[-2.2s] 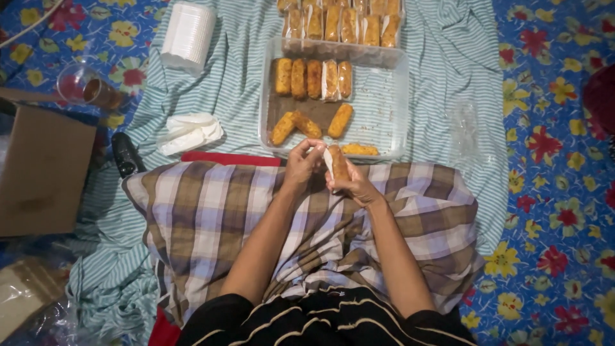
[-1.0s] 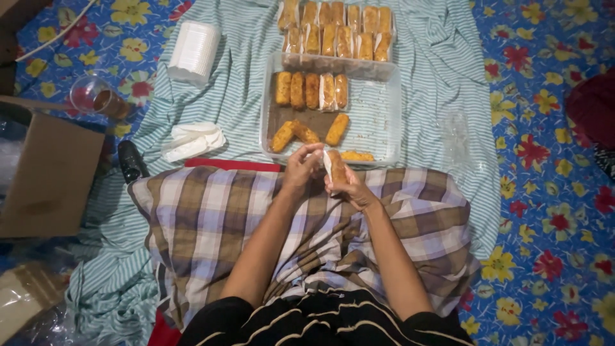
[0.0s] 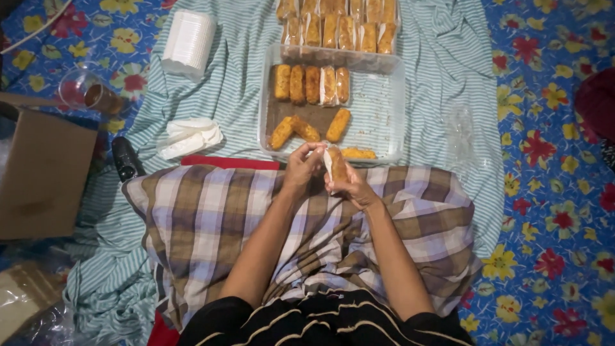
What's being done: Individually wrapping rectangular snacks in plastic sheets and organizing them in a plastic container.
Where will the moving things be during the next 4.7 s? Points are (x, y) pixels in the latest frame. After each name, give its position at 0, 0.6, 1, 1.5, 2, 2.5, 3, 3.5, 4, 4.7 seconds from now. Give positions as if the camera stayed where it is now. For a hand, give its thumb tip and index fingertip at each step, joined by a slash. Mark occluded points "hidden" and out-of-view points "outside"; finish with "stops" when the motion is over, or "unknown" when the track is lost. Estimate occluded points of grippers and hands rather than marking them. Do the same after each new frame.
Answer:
right hand: (328, 186)/(328, 159) (330, 183)/(331, 157) (330, 182)/(333, 157) (329, 183)/(332, 158) (328, 184)/(329, 158) (328, 182)/(330, 154) (330, 180)/(334, 152) (339, 170)/(337, 153) (338, 169)/(337, 151) (333, 173)/(334, 152)

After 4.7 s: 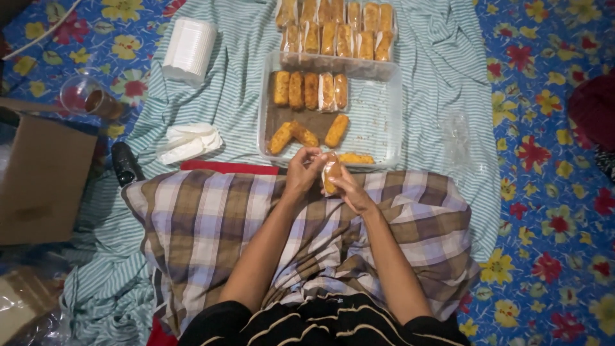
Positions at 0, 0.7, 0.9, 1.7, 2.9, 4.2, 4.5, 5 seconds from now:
breaded snack in clear plastic wrap: (331, 174) (331, 178) (332, 176) (343, 158) (371, 40) (352, 42) stops
left hand: (327, 157)/(320, 149) (321, 154)/(319, 154) (313, 150)/(315, 152) (319, 155)/(321, 154) (338, 165)/(339, 163) (343, 163)/(340, 162) (326, 151)/(314, 125) (302, 135)/(294, 118)
right hand: (330, 179)/(331, 159) (329, 180)/(327, 160) (332, 177)/(332, 160) (347, 166)/(348, 151) (376, 52)/(382, 46) (364, 77)/(360, 81) (349, 136)/(349, 121) (336, 132)/(311, 119)

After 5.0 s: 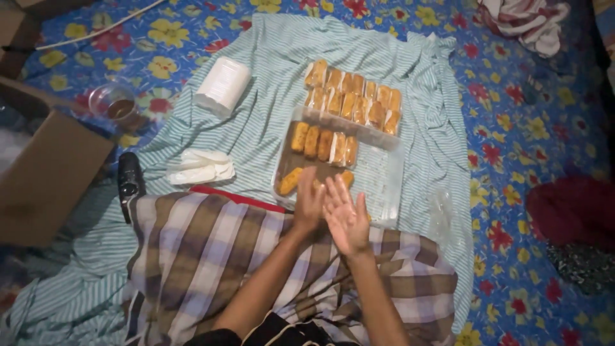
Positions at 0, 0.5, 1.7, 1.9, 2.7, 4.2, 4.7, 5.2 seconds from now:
left hand: (322, 187)/(317, 169) (312, 181)/(350, 170) (355, 241)/(369, 216) (320, 192)/(321, 170) (346, 226)/(353, 196) (305, 194)/(306, 193) (306, 201)/(310, 200) (309, 205)/(311, 205)
right hand: (366, 193)/(339, 175) (337, 198)/(326, 172) (359, 197)/(335, 177) (394, 200)/(357, 166) (371, 211)/(328, 193) (386, 247)/(401, 237) (383, 247)/(397, 237) (380, 246)/(393, 237)

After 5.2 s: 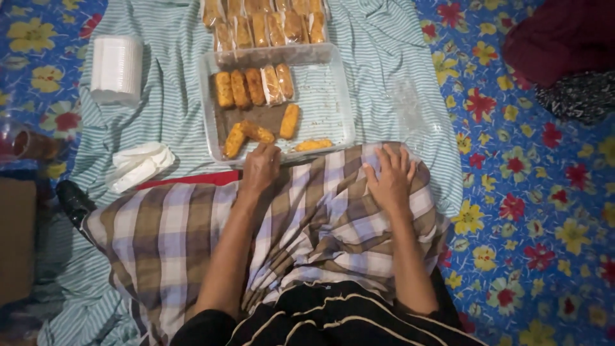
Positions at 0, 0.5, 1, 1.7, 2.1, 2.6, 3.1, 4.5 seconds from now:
clear plastic sheet: (408, 106) (408, 106) (408, 102) (427, 103) (388, 108) (279, 156) (290, 157) (350, 131)
left hand: (278, 154)/(279, 154) (278, 154)/(279, 153) (277, 154)/(278, 152) (275, 154)/(276, 152) (278, 154)/(278, 145) (293, 156)/(278, 134) (280, 155)/(269, 136) (323, 131)/(321, 121)
right hand: (364, 167)/(376, 151) (408, 128)/(414, 120) (406, 129)/(415, 123) (441, 109)/(441, 108) (412, 125)/(413, 121) (304, 160)/(307, 160) (344, 140)/(345, 140) (385, 150)/(385, 152)

